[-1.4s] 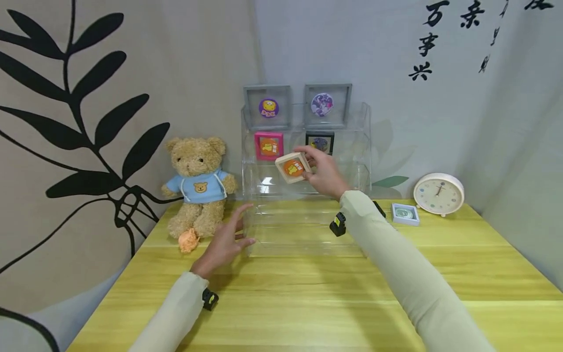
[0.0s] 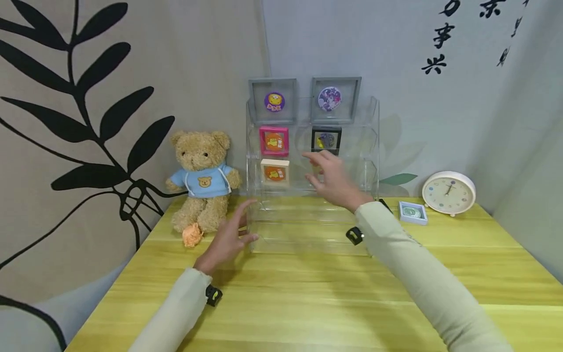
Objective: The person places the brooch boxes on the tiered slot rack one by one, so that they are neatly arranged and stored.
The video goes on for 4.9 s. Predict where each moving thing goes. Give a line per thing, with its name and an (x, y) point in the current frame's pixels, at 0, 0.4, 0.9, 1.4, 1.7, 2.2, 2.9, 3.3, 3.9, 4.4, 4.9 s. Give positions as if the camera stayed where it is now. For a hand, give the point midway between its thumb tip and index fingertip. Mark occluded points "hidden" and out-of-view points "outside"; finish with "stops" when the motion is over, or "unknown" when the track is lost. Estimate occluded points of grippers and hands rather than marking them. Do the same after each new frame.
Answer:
black brooch box with white badge: (384, 205) (384, 205) (377, 209) (381, 209) (388, 203) (402, 177) (350, 167) (331, 166) (327, 173) stops
right hand: (301, 163) (386, 162) (376, 205) (377, 207) (383, 202) (397, 176) (351, 159) (329, 161) (329, 167) (356, 162) (393, 165)

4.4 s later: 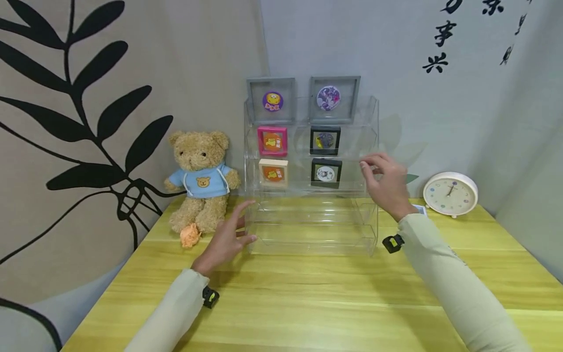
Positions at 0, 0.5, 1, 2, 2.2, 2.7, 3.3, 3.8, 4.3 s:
pale lavender brooch box with green badge: (419, 210) (419, 210) (409, 213) (411, 207) (413, 201) (394, 197) (354, 205) (316, 200) (306, 201)
right hand: (355, 163) (393, 166) (408, 215) (407, 209) (410, 196) (399, 186) (358, 196) (318, 195) (307, 196)

